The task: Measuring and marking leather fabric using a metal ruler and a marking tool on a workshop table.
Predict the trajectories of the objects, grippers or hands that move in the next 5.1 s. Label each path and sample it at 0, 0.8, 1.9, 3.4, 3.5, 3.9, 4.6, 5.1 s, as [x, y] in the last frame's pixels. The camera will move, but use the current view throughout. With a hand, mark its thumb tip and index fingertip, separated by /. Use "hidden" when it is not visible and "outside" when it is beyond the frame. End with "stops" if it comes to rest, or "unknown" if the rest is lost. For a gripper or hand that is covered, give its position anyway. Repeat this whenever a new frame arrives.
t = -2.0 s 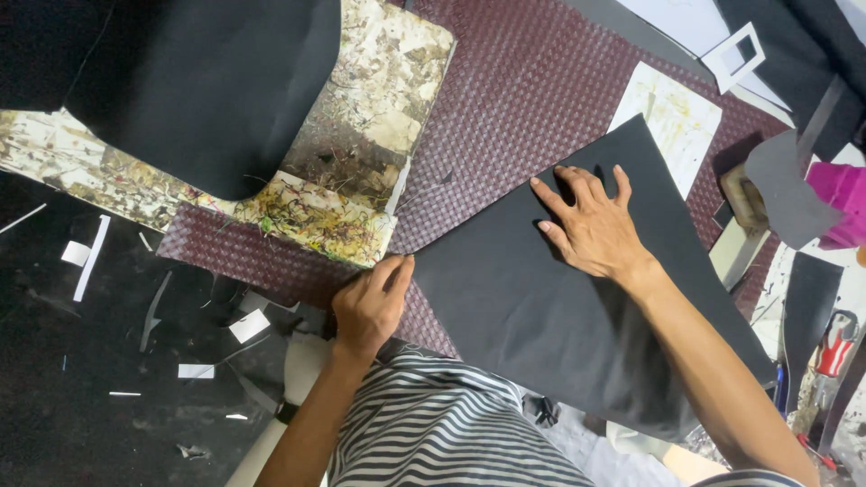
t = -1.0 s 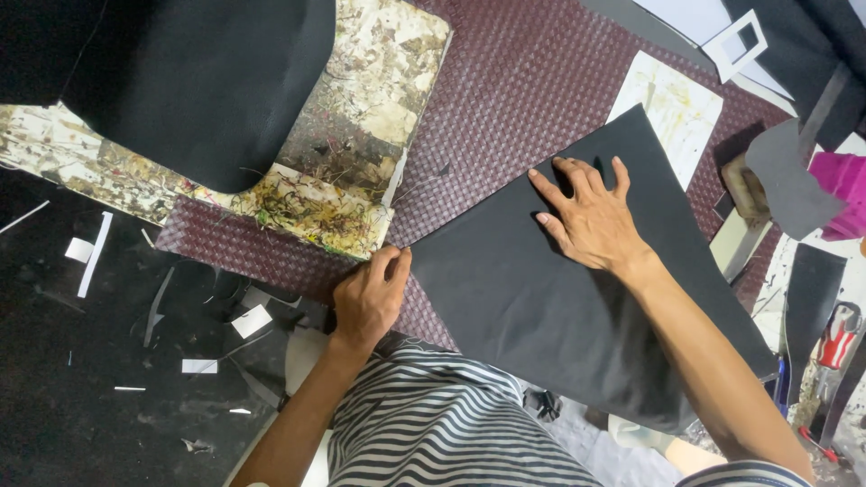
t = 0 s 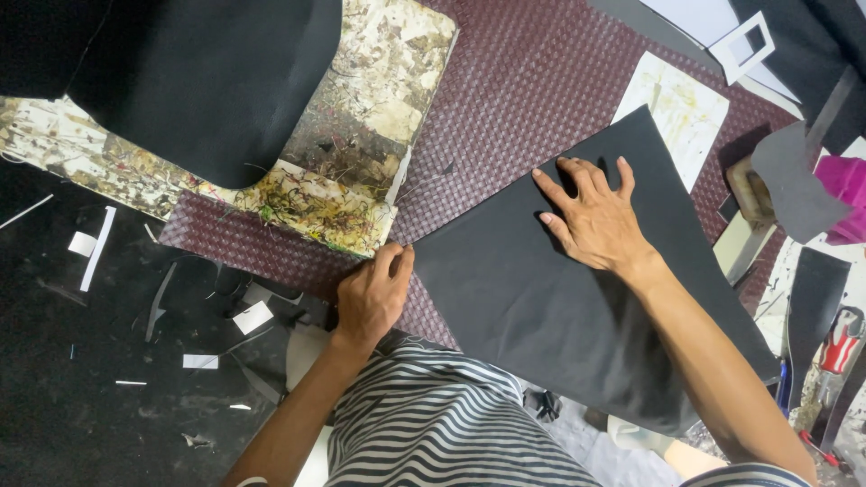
large black leather sheet: [595, 291] [594, 294] [597, 293] [620, 279] [619, 279] [613, 290] [603, 298] [612, 277]
left hand: [402, 257]/[406, 252] [396, 280]/[404, 257] [418, 267]/[437, 243] [458, 247]/[468, 215] [459, 246]/[468, 213] [438, 272]/[449, 237] [401, 285]/[414, 255] [468, 281]/[468, 231]
right hand: [544, 215]/[536, 173] [538, 210]/[536, 174] [533, 212]/[534, 172] [501, 243]/[480, 201] [500, 243]/[480, 201] [511, 239]/[506, 178] [538, 216]/[567, 153] [487, 266]/[476, 210]

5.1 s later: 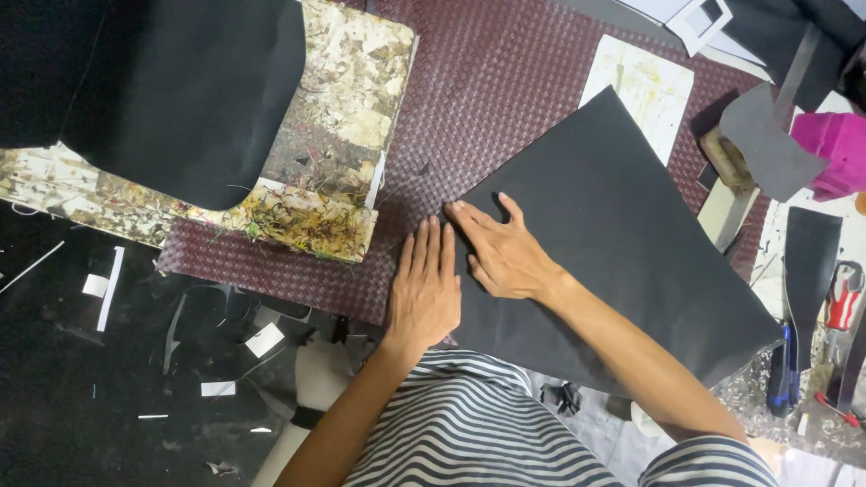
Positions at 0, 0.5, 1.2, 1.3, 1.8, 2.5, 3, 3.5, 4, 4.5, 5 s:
large black leather sheet: [593, 257] [594, 255] [598, 256] [604, 254] [586, 259] [580, 258] [573, 262] [570, 261] stops
left hand: [455, 276]/[448, 227] [443, 292]/[407, 247] [444, 286]/[422, 236] [465, 261]/[463, 212] [507, 244]/[484, 188] [530, 233]/[508, 173] [539, 216]/[523, 157] [550, 209]/[536, 149] [558, 190]/[540, 133] [550, 185]/[555, 121] [554, 185]/[548, 124]
right hand: [473, 260]/[455, 207] [487, 239]/[476, 186] [510, 224]/[523, 165] [522, 219]/[532, 158] [557, 189]/[582, 122] [607, 155]/[651, 93] [566, 168]/[578, 98] [561, 172]/[568, 104] [577, 146]/[608, 70] [566, 170]/[567, 102] [569, 158]/[570, 89]

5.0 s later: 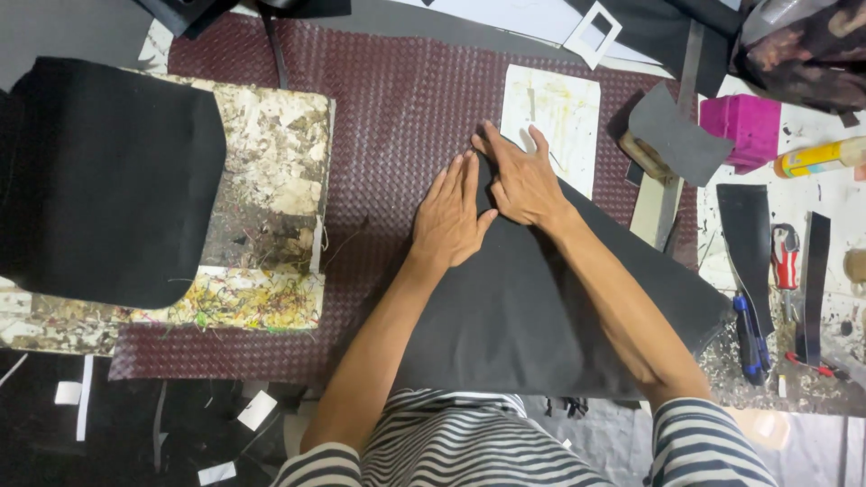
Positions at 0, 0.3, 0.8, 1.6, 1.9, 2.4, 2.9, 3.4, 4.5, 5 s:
large black leather sheet: [521, 284] [521, 287] [521, 294] [527, 297] [542, 295] [548, 311] [592, 348] [597, 349] [662, 463] [662, 373]
left hand: [494, 212]/[473, 157] [479, 223]/[463, 166] [452, 260]/[433, 209] [363, 356]/[340, 324] [360, 360]/[342, 328] [366, 360]/[354, 340] [431, 402]/[418, 390] [407, 402]/[386, 398] [522, 313]/[505, 273] [587, 260]/[575, 199]
right hand: [502, 183]/[485, 122] [495, 203]/[477, 145] [480, 229]/[458, 169] [468, 225]/[476, 159] [469, 309]/[467, 258] [445, 388]/[436, 358] [445, 395]/[449, 390] [454, 365]/[449, 355] [618, 425]/[608, 414] outside

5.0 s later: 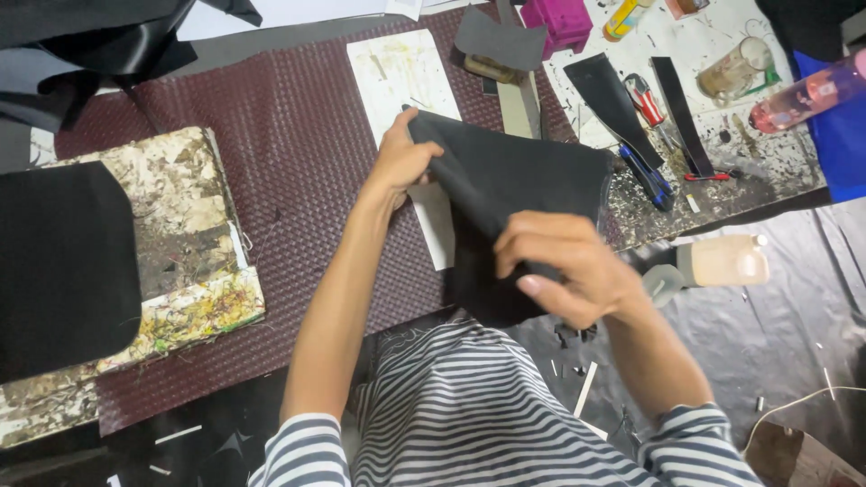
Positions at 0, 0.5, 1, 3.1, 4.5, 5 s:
large black leather sheet: [514, 196] [520, 147] [534, 32] [351, 77] [416, 200] [421, 208]

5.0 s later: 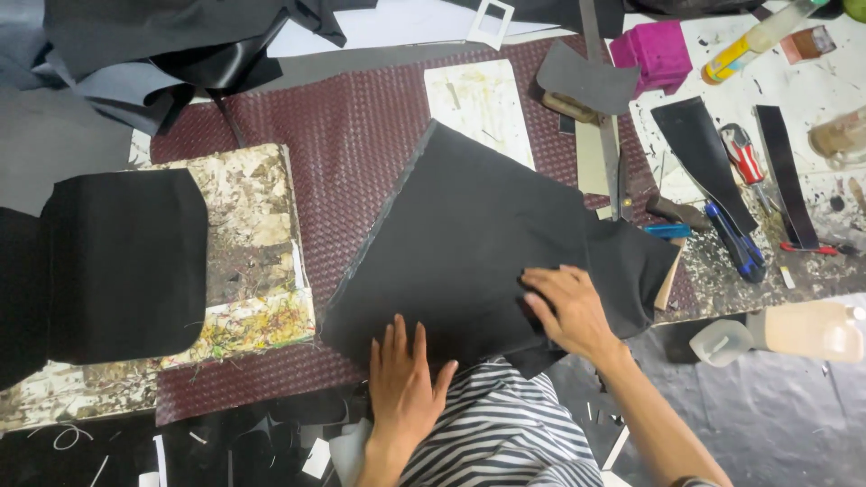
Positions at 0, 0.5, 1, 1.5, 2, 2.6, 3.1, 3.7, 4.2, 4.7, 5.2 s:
left hand: [455, 360]/[417, 321] [418, 193]/[390, 173] [408, 181]/[400, 172] [405, 182]/[411, 176] [404, 181]/[411, 175] [403, 178]/[411, 175] stops
right hand: [525, 295]/[519, 279] [436, 118]/[427, 118] [432, 122]/[435, 121] [439, 117]/[443, 120] [442, 119]/[437, 116] [439, 122]/[441, 123] [438, 125]/[440, 124] [438, 126]/[440, 125] [454, 124]/[444, 125] [457, 135]/[440, 124] [461, 140]/[432, 116]

